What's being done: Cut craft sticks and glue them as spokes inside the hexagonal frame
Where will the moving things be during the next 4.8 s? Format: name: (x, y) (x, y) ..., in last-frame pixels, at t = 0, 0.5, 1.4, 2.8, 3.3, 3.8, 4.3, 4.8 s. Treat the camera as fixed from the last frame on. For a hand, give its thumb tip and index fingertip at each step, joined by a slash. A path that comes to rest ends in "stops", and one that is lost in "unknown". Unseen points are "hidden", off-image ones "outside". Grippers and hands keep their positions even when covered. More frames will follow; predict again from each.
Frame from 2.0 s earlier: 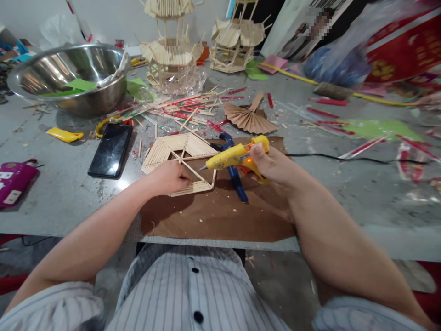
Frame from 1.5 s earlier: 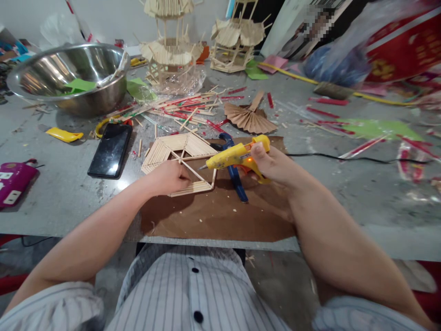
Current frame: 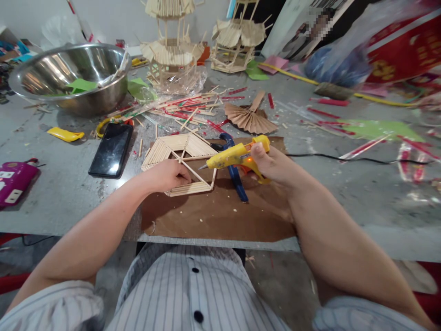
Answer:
yellow hot glue gun: (240, 154) (241, 154) (241, 154) (274, 128) (269, 130) (271, 106) (217, 102) (206, 108)
left hand: (185, 182)/(189, 185) (185, 182)/(189, 185) (185, 183)/(189, 186) (179, 156)/(186, 153) (182, 155)/(185, 152) (201, 160)/(202, 159) (240, 137)/(236, 139) (224, 146)/(217, 137)
right hand: (252, 143)/(241, 168) (254, 143)/(240, 168) (254, 143)/(242, 167) (274, 128)/(273, 131) (268, 130)/(269, 146) (262, 119)/(265, 128) (231, 107)/(220, 131) (291, 106)/(293, 105)

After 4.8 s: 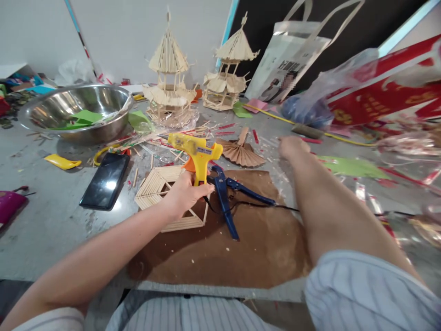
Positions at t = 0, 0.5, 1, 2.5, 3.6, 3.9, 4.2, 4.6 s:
yellow hot glue gun: (199, 152) (198, 153) (189, 148) (190, 150) (197, 151) (197, 153) (196, 152) (191, 148)
translucent hot glue stick: hidden hidden (268, 159) (249, 180) (241, 164) (247, 173) (238, 181) (246, 153)
clear plastic wrapper: (281, 165) (276, 167) (297, 170) (283, 190) (293, 172) (298, 184) (294, 190) (302, 182)
left hand: (216, 187)/(209, 176) (214, 189)/(208, 181) (209, 178)/(203, 176) (201, 182)/(195, 187) (205, 183)/(196, 187) (206, 185)/(199, 189) (207, 185)/(198, 191) (201, 180)/(194, 183)
right hand: (275, 145)/(276, 144) (275, 147)/(272, 149) (240, 159)/(235, 154) (204, 179)/(203, 178) (294, 149)/(290, 145) (212, 184)/(207, 179) (225, 183)/(231, 179) (298, 162)/(292, 171)

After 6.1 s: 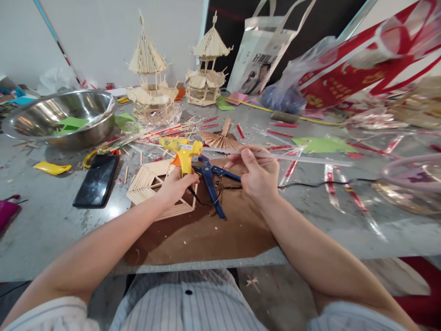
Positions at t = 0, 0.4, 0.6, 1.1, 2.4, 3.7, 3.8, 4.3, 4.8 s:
yellow hot glue gun: (184, 150) (185, 151) (185, 151) (184, 151) (191, 159) (201, 151) (211, 144) (229, 140) (224, 144)
translucent hot glue stick: (276, 156) (277, 157) (277, 157) (273, 158) (268, 161) (273, 152) (273, 143) (270, 138) (264, 143)
left hand: (197, 176)/(196, 179) (198, 178)/(196, 179) (199, 179)/(197, 180) (201, 179)/(196, 181) (207, 189)/(205, 181) (218, 189)/(214, 177) (217, 189)/(212, 171) (173, 180)/(168, 188) (162, 186)/(161, 188)
right hand: (245, 151)/(240, 151) (244, 151)/(241, 149) (245, 150)/(243, 148) (244, 151)/(238, 154) (249, 159)/(238, 166) (204, 169)/(205, 163) (214, 156)/(212, 153) (229, 142)/(230, 146) (229, 150)/(226, 148)

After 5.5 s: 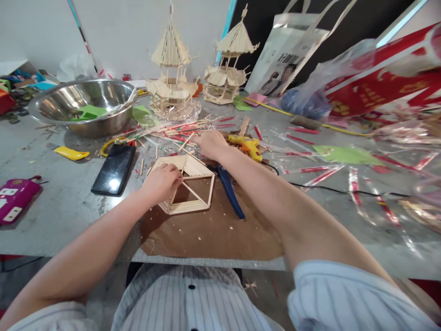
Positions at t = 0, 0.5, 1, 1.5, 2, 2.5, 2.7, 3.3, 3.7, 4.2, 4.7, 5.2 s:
thin wooden craft stick: (186, 143) (186, 144) (211, 176) (203, 188) (196, 197) stops
left hand: (182, 180)/(181, 181) (181, 178)/(181, 175) (193, 181)/(195, 179) (192, 192)/(192, 195) (190, 195)/(192, 196) (188, 197)/(186, 200) (188, 198)/(183, 201) stops
right hand: (199, 143)/(192, 143) (190, 145)/(189, 146) (215, 175)/(216, 175) (211, 187)/(211, 186) (206, 194)/(204, 195) (205, 196)/(202, 197) (204, 198)/(201, 198) (204, 198)/(200, 197) (203, 199)/(200, 199) (204, 194)/(200, 193) (149, 281)/(146, 230) (208, 274)/(195, 226)

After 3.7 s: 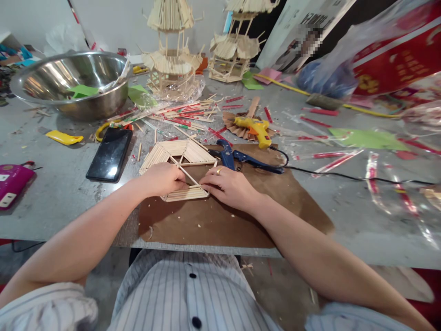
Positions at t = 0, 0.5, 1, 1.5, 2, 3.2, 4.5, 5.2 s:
left hand: (187, 186)/(182, 188) (185, 186)/(183, 188) (190, 186)/(182, 185) (187, 184)/(181, 186) (188, 185)/(181, 186) (388, 301)/(334, 277) (186, 157)/(180, 161) (190, 188)/(188, 187)
right hand: (203, 185)/(200, 186) (204, 181)/(200, 180) (144, 268)/(142, 218) (206, 261)/(194, 213) (294, 207)/(289, 188) unknown

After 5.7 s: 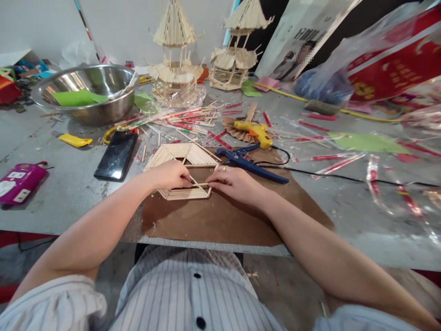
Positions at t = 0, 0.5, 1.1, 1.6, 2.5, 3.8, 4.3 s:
blue-handled cutter: (237, 159) (237, 159) (237, 159) (237, 159) (237, 159) (241, 142) (285, 143)
thin wooden craft stick: (196, 185) (196, 185) (194, 186) (194, 186) (205, 176) (196, 153) (199, 146)
left hand: (189, 186)/(189, 188) (188, 187)/(188, 190) (188, 186)/(188, 189) (188, 187)/(188, 190) (202, 178)/(195, 177) (192, 157)/(187, 165) (196, 154)/(194, 162)
right hand: (210, 184)/(205, 185) (211, 184)/(205, 184) (202, 187)/(200, 187) (202, 187)/(202, 188) (209, 176)/(209, 178) (232, 156)/(243, 154) (247, 158)/(248, 160)

